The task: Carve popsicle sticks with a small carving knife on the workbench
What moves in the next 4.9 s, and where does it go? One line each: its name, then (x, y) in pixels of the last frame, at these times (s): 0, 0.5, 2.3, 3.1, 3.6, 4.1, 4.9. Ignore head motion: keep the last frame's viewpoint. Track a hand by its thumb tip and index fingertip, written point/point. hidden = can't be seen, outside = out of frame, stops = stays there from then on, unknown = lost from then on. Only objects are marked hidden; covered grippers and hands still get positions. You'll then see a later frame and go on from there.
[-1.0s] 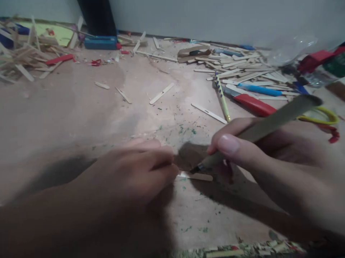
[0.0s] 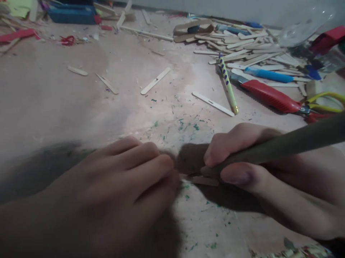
olive-green carving knife: (267, 150) (271, 147) hidden (274, 160) (254, 179) (247, 179) (252, 181)
wooden popsicle stick: (189, 179) (188, 180) (189, 184) (180, 177) (179, 180) (180, 182) (182, 181)
right hand: (200, 168)/(212, 177) (219, 200)/(218, 166) (233, 106)/(237, 131) unknown

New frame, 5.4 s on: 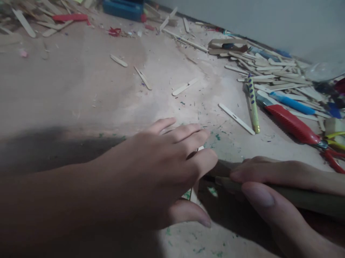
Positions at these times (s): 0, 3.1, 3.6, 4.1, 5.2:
olive-green carving knife: (286, 193) hidden hidden (322, 166) (304, 178)
wooden popsicle stick: (195, 183) (201, 164) (206, 168) (210, 169) (209, 170)
left hand: (208, 215)/(203, 163) (191, 173)/(214, 168) (191, 166)/(186, 178) (197, 158)/(182, 176) (191, 159)/(181, 175)

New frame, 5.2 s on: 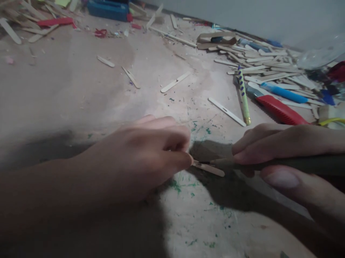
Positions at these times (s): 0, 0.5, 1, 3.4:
olive-green carving knife: (280, 165) (305, 154) hidden (260, 178)
left hand: (180, 155)/(173, 172) (173, 162)/(170, 176) (161, 156)/(176, 174) (168, 156)/(175, 169)
right hand: (249, 169)/(229, 170) (230, 163)/(223, 168) unknown

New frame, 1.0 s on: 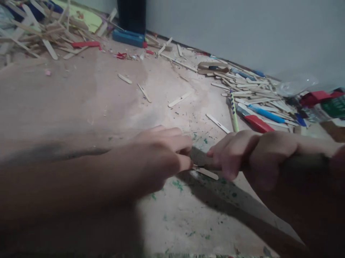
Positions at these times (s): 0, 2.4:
olive-green carving knife: (264, 163) (246, 179)

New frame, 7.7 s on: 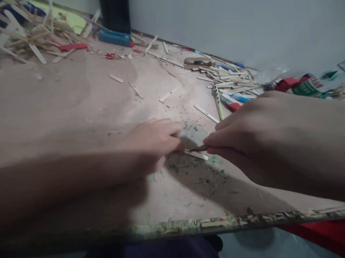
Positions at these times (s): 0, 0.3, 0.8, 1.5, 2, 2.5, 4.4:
olive-green carving knife: (208, 148) (215, 141) (230, 131) (244, 130) (245, 132) (237, 139) (235, 142)
wooden popsicle stick: (190, 153) (190, 153) (188, 152) (186, 152) (188, 150) (186, 154) (187, 161)
left hand: (167, 146)/(171, 154) (166, 146)/(175, 154) (166, 154)/(174, 162) (183, 163)/(187, 161) (186, 160)/(180, 172) (189, 167)/(190, 141) (193, 174)/(197, 141)
right hand: (225, 149)/(236, 159) (215, 141)/(222, 153) (195, 132)/(204, 156) (210, 129)/(214, 149) (204, 142)/(209, 135) (209, 136)/(206, 154) (190, 150)/(203, 168)

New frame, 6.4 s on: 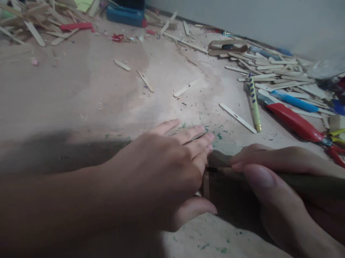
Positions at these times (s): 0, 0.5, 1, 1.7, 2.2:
olive-green carving knife: hidden (307, 186) outside (316, 177) (313, 165)

